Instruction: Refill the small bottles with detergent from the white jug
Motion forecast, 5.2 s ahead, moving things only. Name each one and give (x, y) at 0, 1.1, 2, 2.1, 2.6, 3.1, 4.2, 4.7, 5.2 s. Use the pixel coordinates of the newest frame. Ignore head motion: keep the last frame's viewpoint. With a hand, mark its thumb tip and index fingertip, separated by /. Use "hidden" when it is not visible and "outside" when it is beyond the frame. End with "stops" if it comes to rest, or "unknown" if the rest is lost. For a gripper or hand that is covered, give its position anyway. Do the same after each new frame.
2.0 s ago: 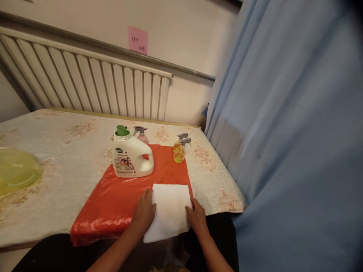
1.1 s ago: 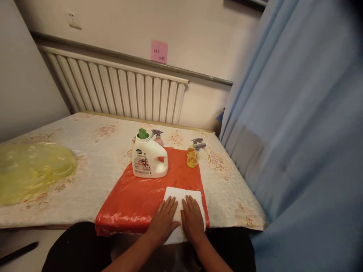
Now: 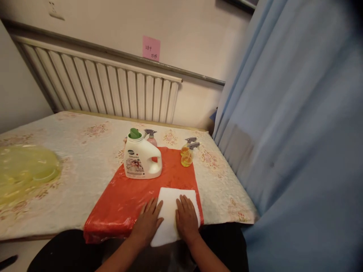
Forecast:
left hand: (159, 217)/(163, 202) (156, 209)/(156, 205) stops

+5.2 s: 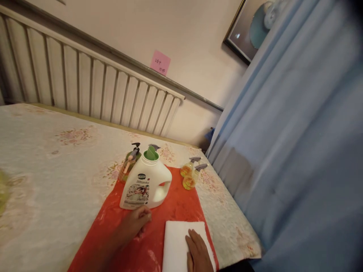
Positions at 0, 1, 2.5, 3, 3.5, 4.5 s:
white detergent jug: (145, 184) (143, 184) hidden (165, 187) stops
clear yellow ribbed bottle: (124, 172) (124, 172) (124, 172) (124, 172) (124, 172) (127, 183)
grey and peach spray head: (133, 155) (133, 155) (133, 155) (133, 155) (133, 155) (144, 162)
left hand: (154, 213)/(149, 219) (149, 218)/(145, 225) (132, 205)/(135, 204) (131, 205)/(134, 204) (129, 204)/(133, 202) (130, 200)/(110, 186)
right hand: (192, 251)/(186, 237) (163, 182)/(162, 181) unknown

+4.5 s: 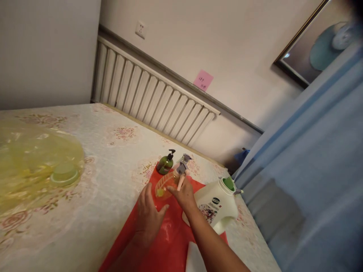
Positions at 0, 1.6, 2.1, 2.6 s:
clear yellow ribbed bottle: (166, 185) (187, 238) (187, 242) (187, 238)
grey and peach spray head: (181, 169) (208, 208) (209, 207) (214, 217)
left hand: (163, 202)/(152, 183) (188, 260)/(197, 222) unknown
right hand: (169, 186)/(174, 178) (194, 213)/(199, 210) (208, 215)/(205, 205) (204, 222)/(206, 210)

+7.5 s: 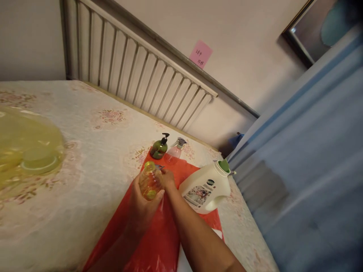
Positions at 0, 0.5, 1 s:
clear yellow ribbed bottle: (150, 182) (159, 186) (181, 208)
left hand: (161, 188)/(144, 172) (167, 193)/(152, 175) (185, 225)/(180, 195)
right hand: (155, 171)/(157, 173) (177, 194)/(176, 190) (215, 209)/(215, 206)

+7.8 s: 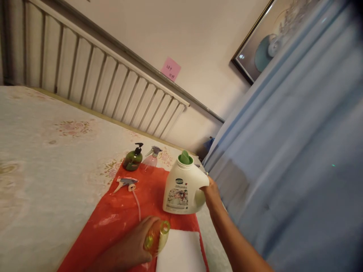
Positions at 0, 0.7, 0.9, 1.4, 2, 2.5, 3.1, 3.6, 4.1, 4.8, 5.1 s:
white detergent jug: (184, 188) (198, 207) (199, 209) (201, 207) (199, 207) (199, 209) (201, 210) stops
right hand: (199, 183)/(196, 181) (213, 193)/(212, 198) (214, 195)/(213, 198) (215, 194)/(214, 197) (215, 195)/(214, 197) (216, 196)/(213, 198) (218, 198)/(215, 199) (221, 198)/(216, 199) stops

